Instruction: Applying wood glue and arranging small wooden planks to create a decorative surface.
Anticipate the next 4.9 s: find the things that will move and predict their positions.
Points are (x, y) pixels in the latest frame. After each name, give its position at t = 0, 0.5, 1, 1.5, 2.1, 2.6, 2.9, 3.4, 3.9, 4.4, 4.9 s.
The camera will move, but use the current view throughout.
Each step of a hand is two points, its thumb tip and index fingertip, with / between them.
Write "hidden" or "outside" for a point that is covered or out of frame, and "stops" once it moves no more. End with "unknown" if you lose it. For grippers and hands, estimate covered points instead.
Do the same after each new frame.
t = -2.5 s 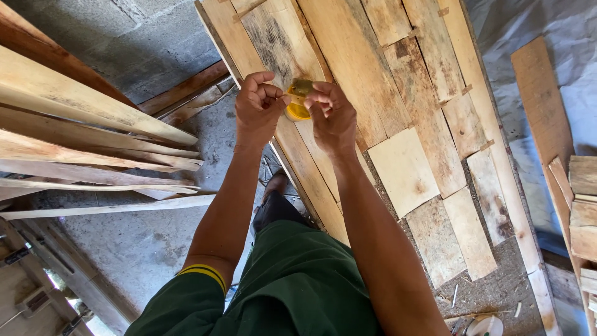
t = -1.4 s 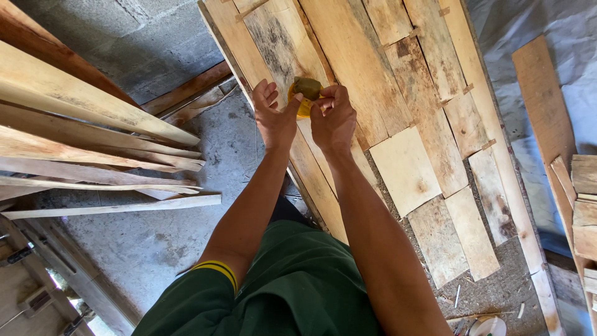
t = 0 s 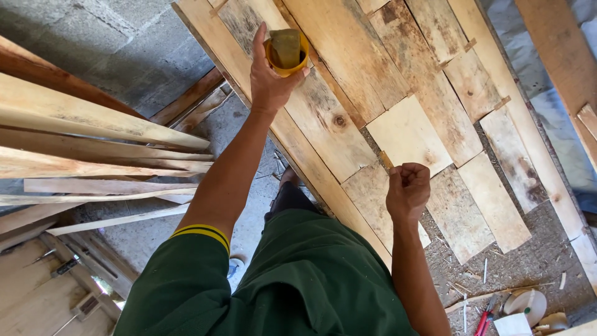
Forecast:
small strip of brown tape: (386, 161) (383, 164) (381, 165) (378, 163) (375, 164) (381, 170) (389, 182) (405, 200) (397, 184) (371, 82) outside
left hand: (309, 70)/(264, 24) (314, 68)/(272, 25) (312, 93)/(277, 31) (280, 109)/(271, 87) (282, 113)/(272, 90) (288, 130)/(273, 108) (306, 156)/(294, 134) (343, 151)/(332, 125) (290, 132)/(285, 109) (236, 39)/(236, 10) (260, 14)/outside
right hand: (394, 168)/(404, 167) (391, 171)/(400, 171) (388, 172)/(397, 170) (385, 171)/(393, 169) (382, 171)/(389, 170) (387, 178)/(393, 173) (396, 190)/(403, 186) (412, 209)/(419, 203) (405, 192)/(412, 186) (381, 86)/(392, 77) outside

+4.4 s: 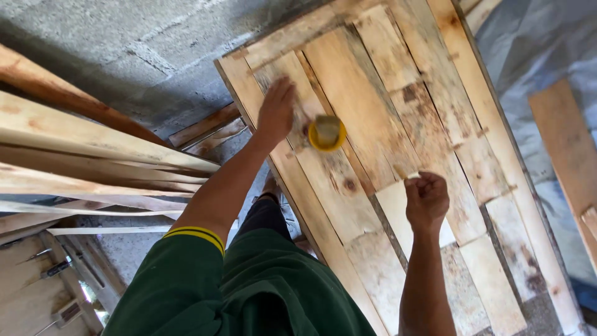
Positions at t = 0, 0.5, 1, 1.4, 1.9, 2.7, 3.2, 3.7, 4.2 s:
small strip of brown tape: (400, 173) (322, 48) (301, 48) (301, 52) stops
left hand: (285, 107)/(290, 85) (310, 91)/(306, 61) (313, 97)/(307, 69) (316, 91)/(308, 69) (316, 91)/(308, 70) (317, 92)/(306, 71) stops
right hand: (409, 180)/(420, 174) (333, 48)/(338, 29) (308, 45)/(306, 28) (308, 46)/(307, 27) (309, 45)/(308, 26) (309, 52)/(310, 28) (308, 48)/(332, 24) (302, 52)/(328, 28) (295, 53)/(320, 25)

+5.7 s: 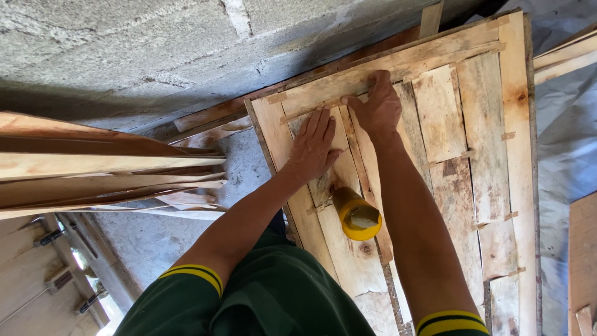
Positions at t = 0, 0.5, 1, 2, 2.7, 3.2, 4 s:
left hand: (341, 151)/(331, 117) (337, 98)/(318, 65) (326, 106)/(303, 79) (347, 96)/(322, 58) (359, 62)/(336, 56) (360, 57)/(340, 48) (369, 54)/(354, 26)
right hand: (341, 98)/(370, 78) (377, 99)/(397, 86) (413, 187)/(435, 181) (399, 240)/(420, 240) (397, 238)/(418, 238) (393, 234)/(413, 234) (388, 233)/(406, 231)

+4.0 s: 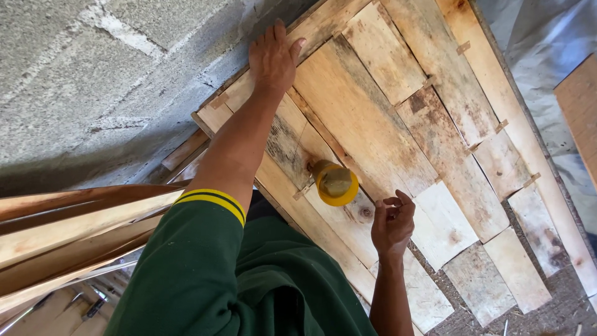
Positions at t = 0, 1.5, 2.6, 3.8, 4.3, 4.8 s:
left hand: (300, 41)/(277, 22) (298, 174)/(276, 152) (284, 186)/(269, 164) (268, 202)/(271, 201) (304, 215)/(299, 214) (314, 220)/(305, 217)
right hand: (380, 202)/(396, 194) (386, 251)/(403, 242) (389, 267)/(404, 258) (401, 290)/(414, 283) (402, 335)/outside (387, 322)/(405, 328)

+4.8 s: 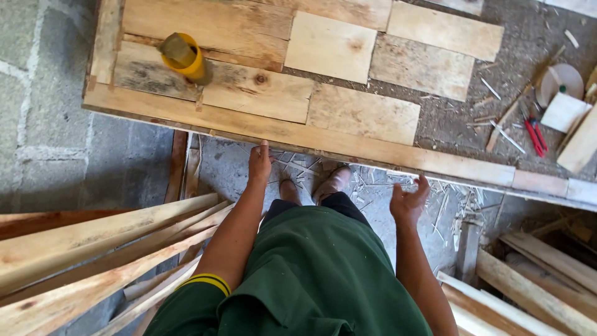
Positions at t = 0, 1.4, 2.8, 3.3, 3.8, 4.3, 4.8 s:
long pale wooden strip: hidden outside outside outside outside outside (591, 59)
left hand: (266, 142)/(268, 150) (371, 211)/(351, 212) (430, 166)/(409, 163) (448, 141)/(427, 136) (465, 89)/(467, 77) (464, 78)/(461, 73) (461, 77)/(465, 71)
right hand: (400, 184)/(424, 178) (512, 196)/(516, 188) (545, 169)/(596, 172) (561, 169)/outside (504, 158)/(544, 147) (482, 149)/(512, 131) (474, 145)/(504, 128)

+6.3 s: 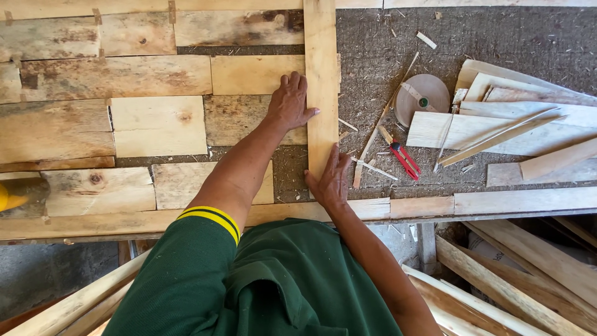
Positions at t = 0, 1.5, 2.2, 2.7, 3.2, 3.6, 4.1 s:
long pale wooden strip: (322, 91) (319, 97) (314, 109) (309, 105) (313, 106) (312, 101) (311, 101)
red utility knife: (400, 154) (400, 154) (382, 158) (352, 113) (324, 76) (325, 86) (324, 105)
left hand: (318, 113)/(297, 78) (313, 118)/(321, 80) (308, 100)/(313, 99) (314, 113)/(308, 79) (313, 100)/(316, 79) (305, 94)/(314, 65) (309, 95)/(315, 71)
right hand: (307, 174)/(339, 143) (307, 174)/(332, 148) (386, 173)/(395, 165) (347, 125)/(358, 108) (327, 89)/(332, 68) (333, 104)/(333, 78) (336, 126)/(332, 96)

